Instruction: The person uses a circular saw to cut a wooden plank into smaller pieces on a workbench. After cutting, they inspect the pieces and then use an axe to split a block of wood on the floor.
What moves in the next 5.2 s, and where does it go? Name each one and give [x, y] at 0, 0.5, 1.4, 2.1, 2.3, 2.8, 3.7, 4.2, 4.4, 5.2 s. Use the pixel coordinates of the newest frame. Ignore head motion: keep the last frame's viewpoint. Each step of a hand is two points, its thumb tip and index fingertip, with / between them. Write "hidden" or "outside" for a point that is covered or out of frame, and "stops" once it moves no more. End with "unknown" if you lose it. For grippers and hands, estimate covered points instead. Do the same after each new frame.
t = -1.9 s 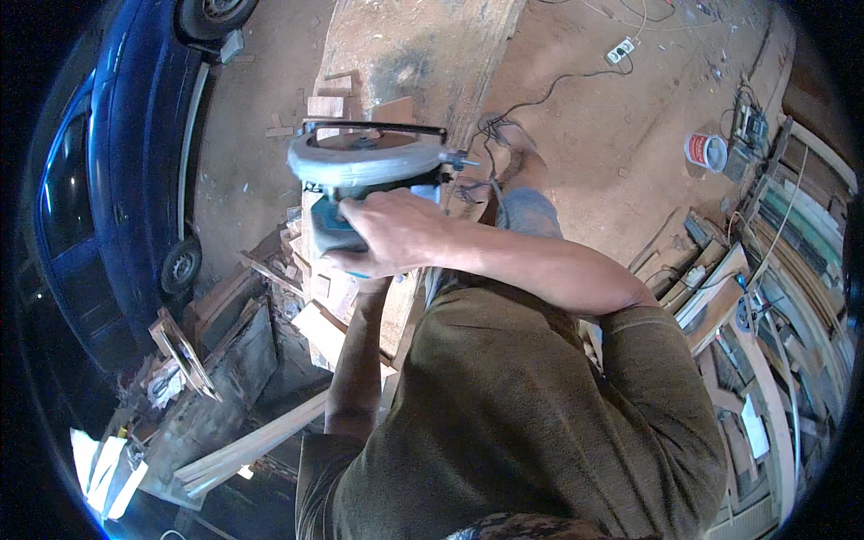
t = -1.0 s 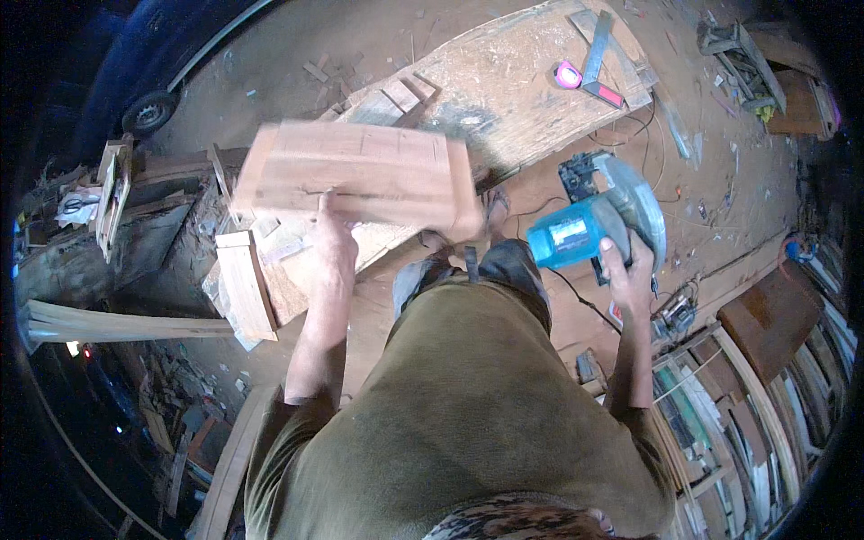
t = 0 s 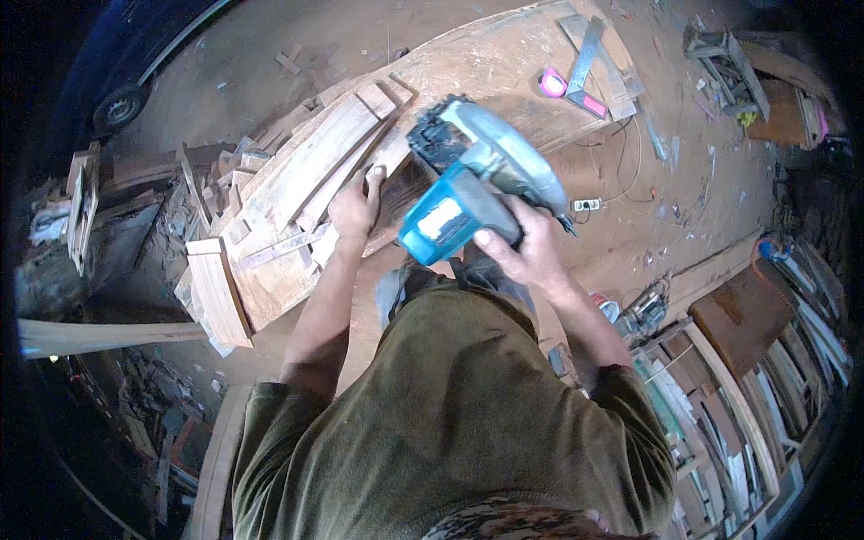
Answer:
teal circular saw: [475, 182] [464, 181] [453, 173] [441, 155] [435, 149] [412, 136] [583, 256] [554, 249] [544, 255] hidden
wooden panel with pencil marks: [378, 175] [358, 188] hidden hidden hidden hidden [344, 194] [295, 240] [253, 259] [257, 249]
left hand: [380, 174]/[366, 177] [370, 174]/[358, 180] [373, 179]/[364, 178] [366, 190]/[354, 188] [363, 190]/[351, 188] [363, 190]/[349, 187] [310, 210]/[312, 202] [276, 266]/[265, 260] [238, 282]/[231, 273] [270, 271]/[258, 259]
right hand: [479, 230]/[486, 197] [434, 244]/[447, 220] [414, 234]/[429, 210] [389, 215]/[418, 159] [378, 207]/[411, 152] [359, 186]/[383, 162] [570, 251]/[579, 247] [538, 257]/[542, 248] [519, 255]/[526, 246] [468, 266]/[481, 259]

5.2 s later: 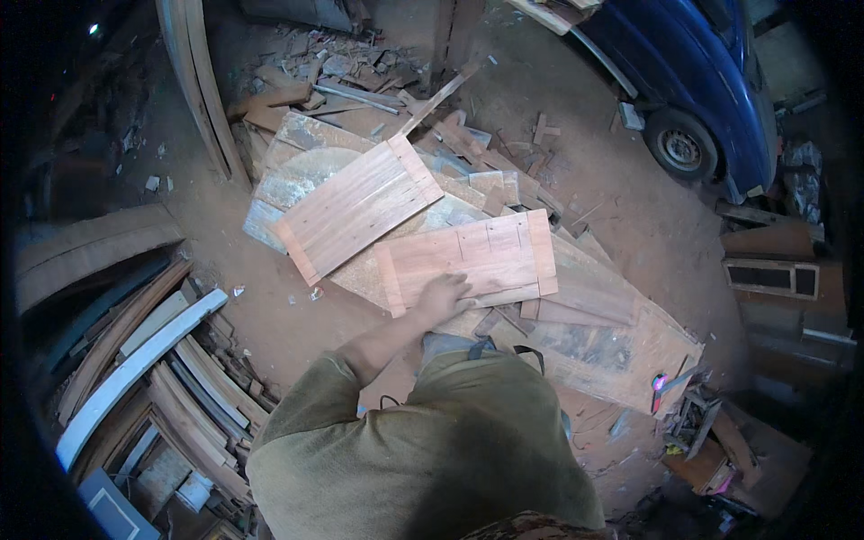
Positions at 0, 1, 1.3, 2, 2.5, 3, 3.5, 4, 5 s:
teal circular saw: hidden hidden [561, 432] [569, 450] [573, 451] [577, 452] [580, 453] [590, 466] [665, 403]
wooden panel with tenon ends: [356, 209] [365, 227] [370, 239] [587, 367] [581, 352] [582, 353] [592, 357] [611, 344] [595, 373]
left hand: [463, 295]/[464, 272] [357, 242]/[333, 225] [375, 248]/[349, 237] [605, 356]/[577, 339] [589, 385]/[604, 372] [577, 374]/[595, 363] [565, 383]/[595, 373] [601, 354]/[606, 338] [639, 369]/[620, 360]
right hand: [556, 431]/[561, 432] [565, 428]/[567, 431] [555, 425]/[555, 428] [555, 451]/[554, 453] [579, 465]/[577, 466] [582, 464]/[582, 465] [567, 460]/[568, 461] [584, 464]/[586, 460] [664, 418]/[670, 405]

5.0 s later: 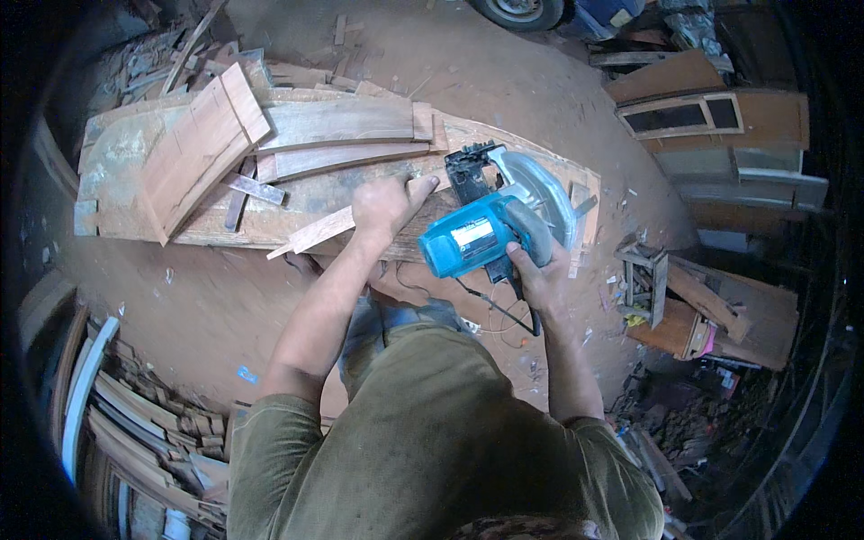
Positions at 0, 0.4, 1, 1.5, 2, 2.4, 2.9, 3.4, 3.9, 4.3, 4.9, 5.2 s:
teal circular saw: [502, 219] [485, 220] [481, 221] [480, 216] [476, 212] [475, 210] [472, 207] [469, 188] [456, 163] [494, 255] [533, 338] [545, 324]
wooden panel with tenon ends: [378, 216] [373, 214] [371, 215] [368, 214] [370, 214] [371, 216] [366, 217] [368, 217] [364, 221] [383, 191] [366, 135] [378, 222]
left hand: [434, 183]/[407, 184] [431, 183]/[405, 188] [428, 185]/[408, 189] [422, 193]/[406, 187] [385, 201]/[385, 194] [385, 205]/[387, 194] [374, 206]/[375, 201] [375, 206]/[378, 196] [370, 210]/[370, 203] [382, 203]/[366, 186] [357, 143]/[337, 132] [352, 198]/[358, 202]
right hand: [513, 246]/[519, 222] [500, 255]/[502, 232] [500, 257]/[503, 228] [497, 252]/[500, 225] [496, 249]/[499, 223] [494, 247]/[497, 230] [494, 242]/[497, 211] [486, 217]/[487, 198] [467, 193]/[468, 171] [495, 293]/[507, 271] [532, 358]/[537, 345] [543, 342]/[549, 327]

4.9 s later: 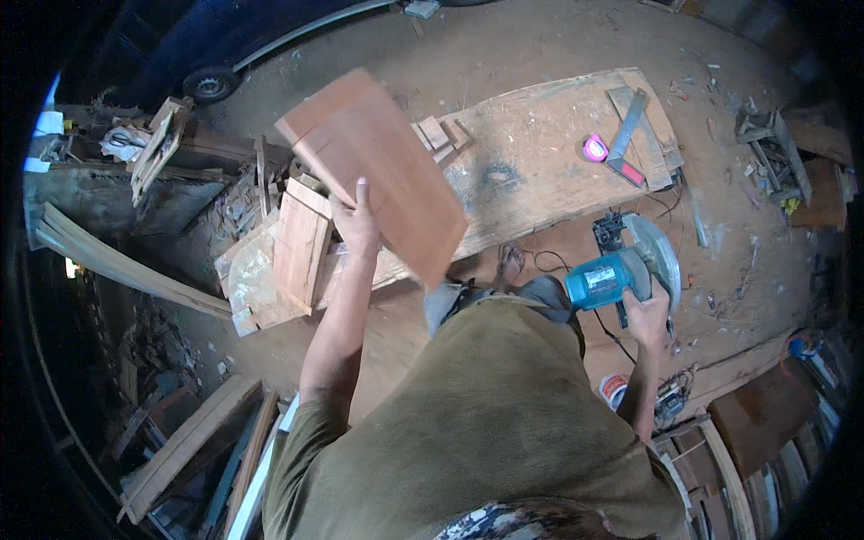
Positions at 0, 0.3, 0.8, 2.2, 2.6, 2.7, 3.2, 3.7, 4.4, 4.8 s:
teal circular saw: [624, 267] [628, 247] [544, 208] [461, 204] stops
wooden panel with tenon ends: [378, 175] [442, 227] [440, 223] [426, 232] [427, 236] [427, 236] [432, 237] stops
left hand: [370, 185]/[361, 185] [409, 220]/[420, 220] [425, 216]/[437, 220] [456, 188]/[449, 209] [457, 189]/[451, 210] [459, 190]/[452, 211] [465, 208]/[449, 196] [465, 208]/[453, 202] stops
right hand: [630, 290]/[633, 273] [635, 268]/[638, 248] [579, 237]/[580, 215] [529, 216]/[518, 186] [525, 213]/[520, 185] stops

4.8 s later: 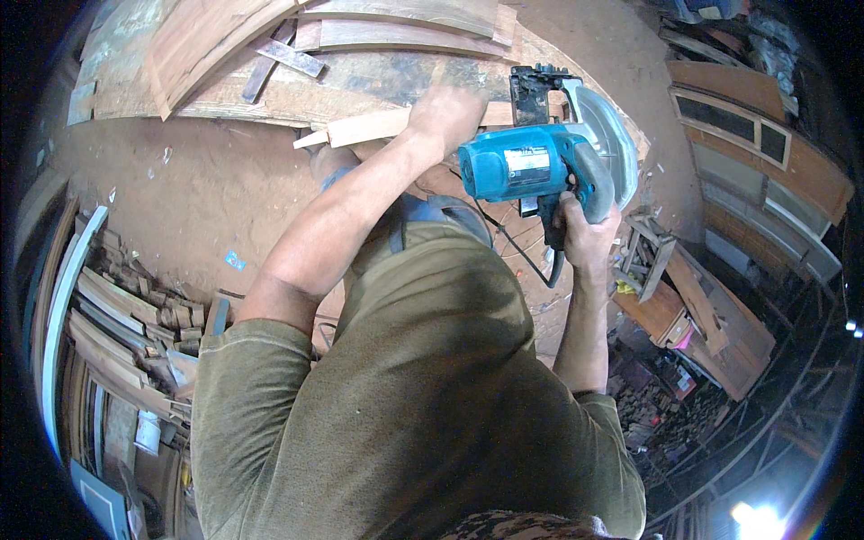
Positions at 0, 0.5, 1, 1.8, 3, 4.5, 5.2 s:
teal circular saw: [551, 151] [550, 150] [551, 150] [563, 140] [535, 130] stops
wooden panel with tenon ends: [416, 119] [421, 118] [426, 125] [442, 81] outside hidden hidden
left hand: [476, 118]/[470, 108] [470, 127]/[456, 106] [437, 128]/[441, 107] [429, 100]/[419, 75] [116, 91]/[143, 50] unknown
right hand: [565, 196]/[572, 173] [559, 200]/[569, 167] [557, 191]/[567, 163] [539, 171]/[558, 143] outside unknown

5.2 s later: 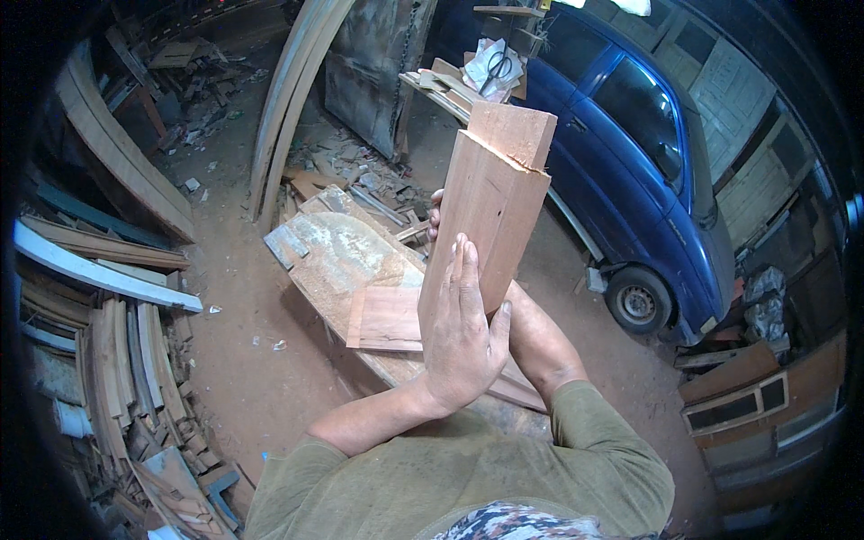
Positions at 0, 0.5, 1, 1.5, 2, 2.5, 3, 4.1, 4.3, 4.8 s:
teal circular saw: [573, 459] [573, 459] [573, 459] [573, 459] [588, 447] [613, 462] [577, 452] [571, 452] stops
wooden panel with tenon ends: [483, 229] [484, 238] [487, 307] [488, 427] [492, 430] [507, 434] [497, 439] stops
right hand: [479, 193]/[438, 199] [480, 203]/[440, 206] [536, 292]/[533, 291] [534, 463]/[543, 454] [555, 461]/[566, 459] [626, 469]/[622, 466] [583, 472]/[587, 462] stops

